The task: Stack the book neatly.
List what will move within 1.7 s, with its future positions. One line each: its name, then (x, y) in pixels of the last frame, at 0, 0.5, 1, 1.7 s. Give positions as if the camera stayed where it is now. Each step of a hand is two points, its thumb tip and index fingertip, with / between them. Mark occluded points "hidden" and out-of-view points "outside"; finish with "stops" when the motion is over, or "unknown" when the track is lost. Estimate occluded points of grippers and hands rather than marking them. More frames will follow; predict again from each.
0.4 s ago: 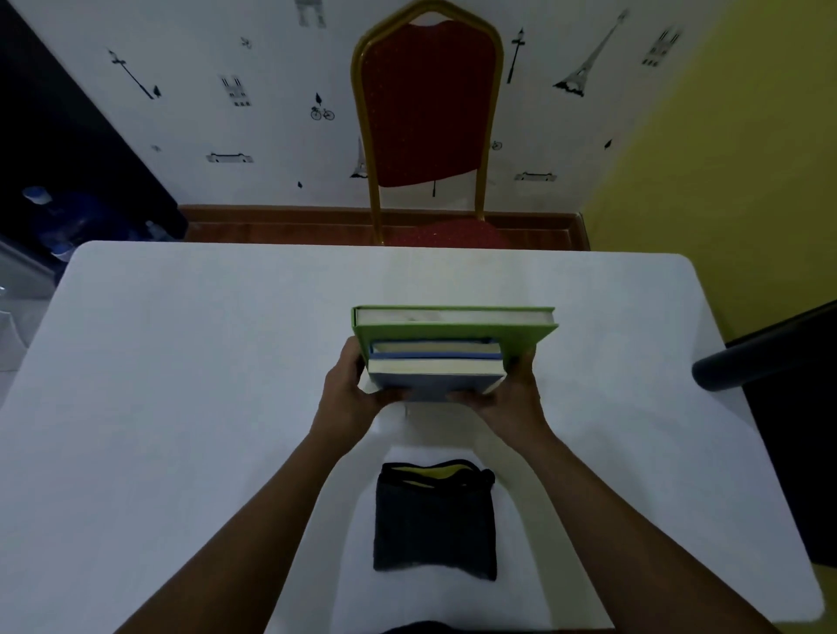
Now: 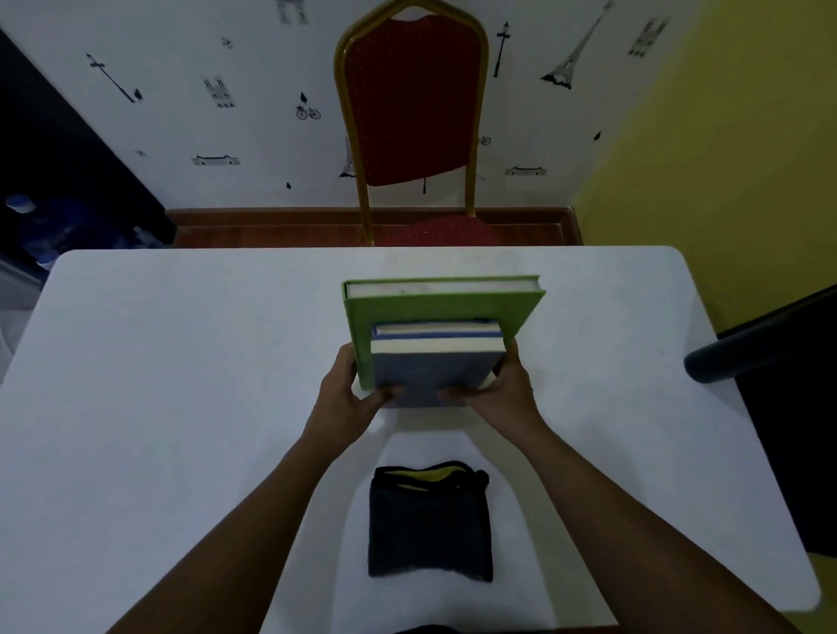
stack of green and blue books: (438, 342) (532, 381) (632, 413) (640, 403)
left hand: (402, 385)/(379, 341) (518, 386)/(492, 373) (618, 419)/(585, 418) (617, 413)/(587, 411)
right hand: (443, 396)/(483, 348) (548, 414)/(568, 391) (660, 430)/(677, 404) (662, 418)/(671, 398)

